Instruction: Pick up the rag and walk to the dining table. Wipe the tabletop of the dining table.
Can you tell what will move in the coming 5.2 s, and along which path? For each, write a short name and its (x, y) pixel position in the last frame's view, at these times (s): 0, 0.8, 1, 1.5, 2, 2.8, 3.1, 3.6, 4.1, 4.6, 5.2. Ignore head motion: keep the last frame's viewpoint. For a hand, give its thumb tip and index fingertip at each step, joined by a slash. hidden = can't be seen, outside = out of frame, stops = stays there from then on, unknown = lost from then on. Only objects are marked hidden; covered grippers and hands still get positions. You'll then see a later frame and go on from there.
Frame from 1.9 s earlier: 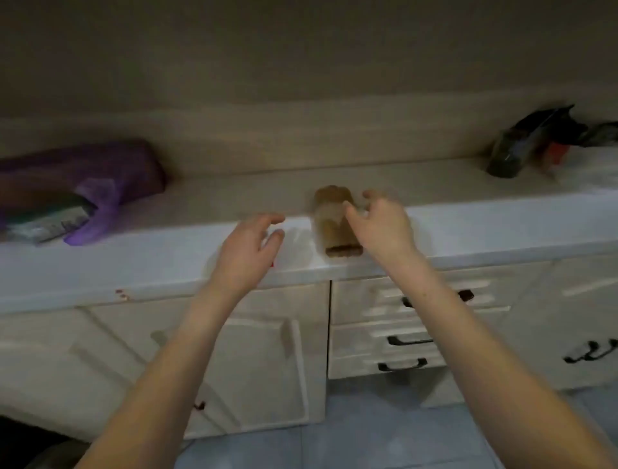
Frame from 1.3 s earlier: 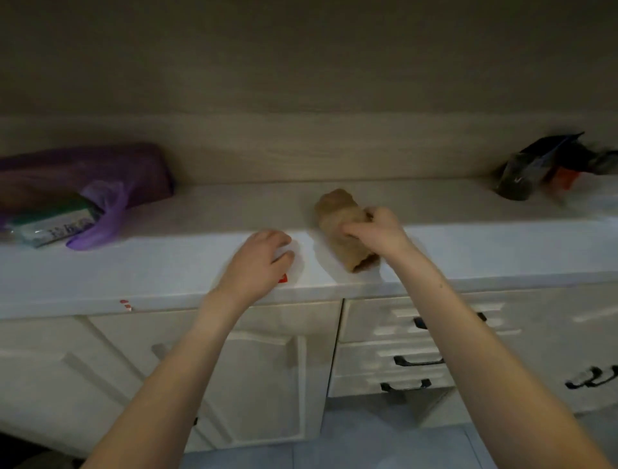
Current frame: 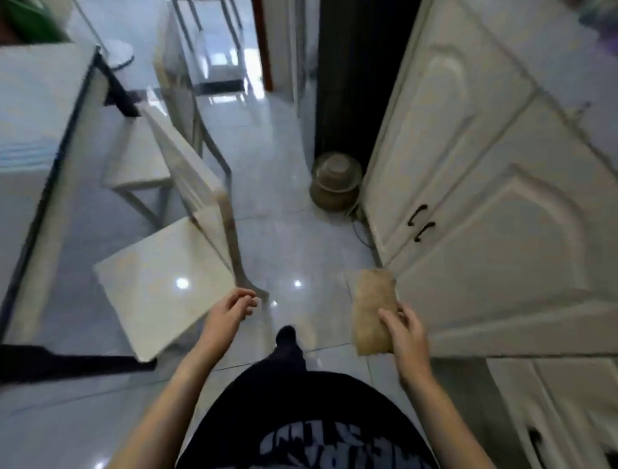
tan folded rag: (374, 311) (295, 162) (308, 129) (296, 87) (266, 29) outside outside outside outside outside (38, 44)
left hand: (248, 301)/(258, 301) (192, 157)/(203, 158) (231, 110)/(240, 112) (230, 115)/(236, 115) (213, 38)/(217, 43) outside outside outside outside (42, 1)/(41, 5) (82, 51)/(91, 56)
right hand: (380, 309)/(382, 309) (298, 160)/(298, 161) (311, 126)/(311, 126) (296, 84)/(297, 87) (268, 27)/(268, 30) outside outside outside outside outside (40, 42)/(36, 49)

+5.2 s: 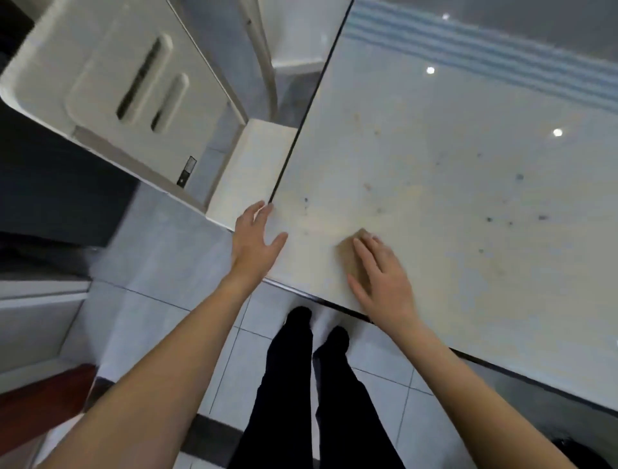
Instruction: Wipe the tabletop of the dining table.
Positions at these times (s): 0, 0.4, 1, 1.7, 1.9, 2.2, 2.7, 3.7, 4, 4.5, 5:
tan folded rag: (355, 258) (305, 201) (388, 150) (436, 137) (393, 85) (383, 92) (349, 104) (413, 156) (455, 191) (409, 274) (404, 228)
left hand: (283, 232)/(270, 207) (268, 221)/(266, 203) (268, 223)/(267, 202) (312, 162)/(301, 137) (312, 163)/(301, 136) (314, 161)/(302, 135) (316, 159)/(304, 134) (315, 165)/(303, 137) stops
right hand: (353, 272)/(361, 241) (311, 208)/(303, 188) (390, 157)/(390, 136) (434, 144)/(443, 123) (390, 91)/(400, 74) (387, 99)/(379, 88) (356, 114)/(345, 102) (416, 166)/(422, 144) (462, 199)/(454, 184) (413, 282)/(401, 264) (407, 242)/(406, 221)

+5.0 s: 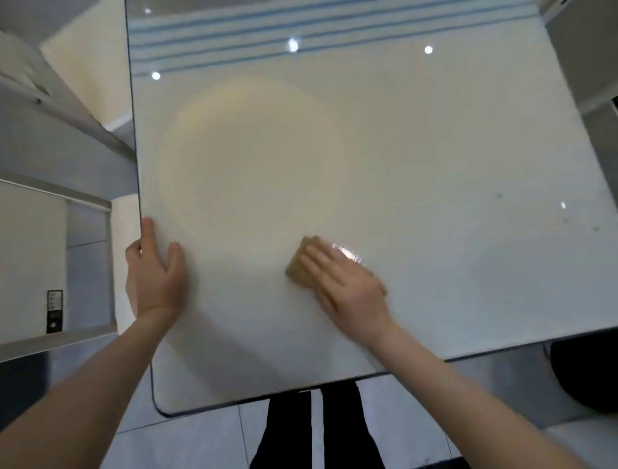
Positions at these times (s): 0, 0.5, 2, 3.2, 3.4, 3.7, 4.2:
tan folded rag: (309, 265) (410, 186) (586, 195) (550, 77) (394, 100) (541, 61) (423, 81)
left hand: (173, 245)/(147, 221) (171, 244)/(146, 218) (413, 229)/(415, 195) (410, 235)/(415, 195) (410, 233)/(415, 193) (413, 236)/(415, 195) (413, 239)/(416, 196)
right hand: (320, 277)/(307, 255) (407, 197)/(423, 170) (587, 203)/(596, 180) (539, 88)/(563, 68) (402, 118)/(397, 89) (540, 69)/(553, 47) (437, 91)/(421, 79)

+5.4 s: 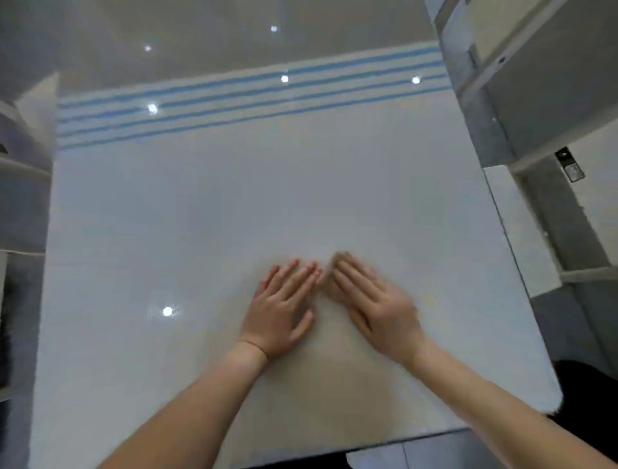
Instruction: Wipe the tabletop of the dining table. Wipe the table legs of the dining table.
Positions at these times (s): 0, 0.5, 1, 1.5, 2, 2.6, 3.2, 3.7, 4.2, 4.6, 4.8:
tan folded rag: (341, 281) (482, 241) (512, 304) (349, 414) outside outside outside (487, 427) (467, 362) (473, 376) (442, 359)
left hand: (309, 310)/(316, 270) (310, 307)/(317, 269) (310, 305)/(316, 268) (309, 306)/(316, 270) (295, 352)/(310, 335) outside outside (415, 402)/(416, 391) (436, 354)/(446, 345) stops
right hand: (350, 297)/(339, 269) (467, 251)/(494, 234) (504, 314)/(524, 287) (350, 430)/(351, 403) outside outside outside (502, 420)/(500, 409) (463, 365)/(486, 362) (467, 374)/(491, 385) (437, 358)/(458, 361)

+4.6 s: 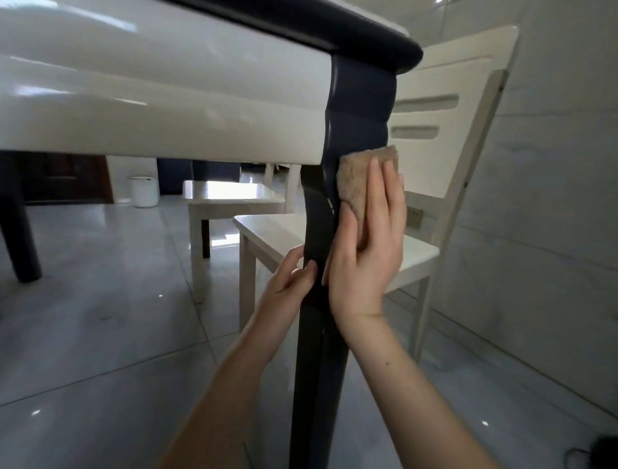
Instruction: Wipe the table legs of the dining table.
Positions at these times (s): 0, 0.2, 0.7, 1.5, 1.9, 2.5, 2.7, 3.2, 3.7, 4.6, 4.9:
tan folded rag: (359, 193) (351, 308) (344, 337) (332, 407) (325, 459) (321, 461) (339, 392) (356, 276) (346, 353) (333, 443) (346, 349)
left hand: (318, 263)/(325, 245) (320, 260)/(327, 246) (321, 261)/(327, 246) (319, 261)/(328, 248) (318, 263)/(327, 248) (319, 261)/(323, 243) (316, 265)/(322, 246) (321, 265)/(325, 245) (316, 261)/(322, 245) (315, 264)/(325, 256) (303, 280)/(303, 268)
right hand: (357, 211)/(382, 172) (343, 314)/(367, 281) (341, 344)/(364, 312) (352, 378)/(336, 367) (337, 426)/(324, 412) (323, 438)/(327, 408) (337, 375)/(359, 343) (352, 289)/(371, 250) (341, 349)/(367, 317) (328, 424)/(354, 388) (341, 341)/(372, 307)

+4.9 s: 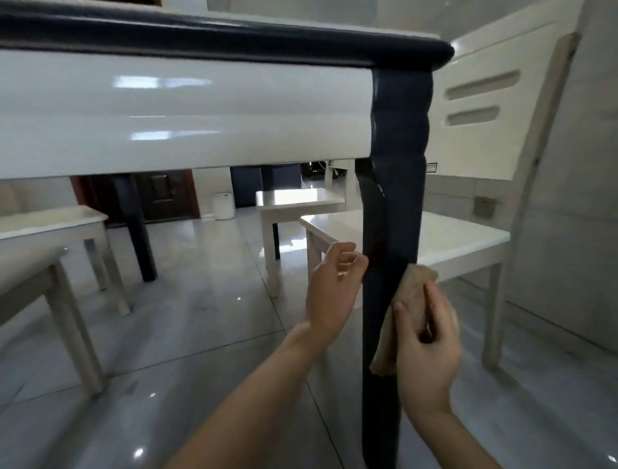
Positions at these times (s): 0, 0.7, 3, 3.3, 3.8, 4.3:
tan folded rag: (405, 314) outside outside outside outside outside
left hand: (363, 256)/(363, 248) outside outside outside outside outside
right hand: (400, 307)/(428, 278) outside outside outside outside outside

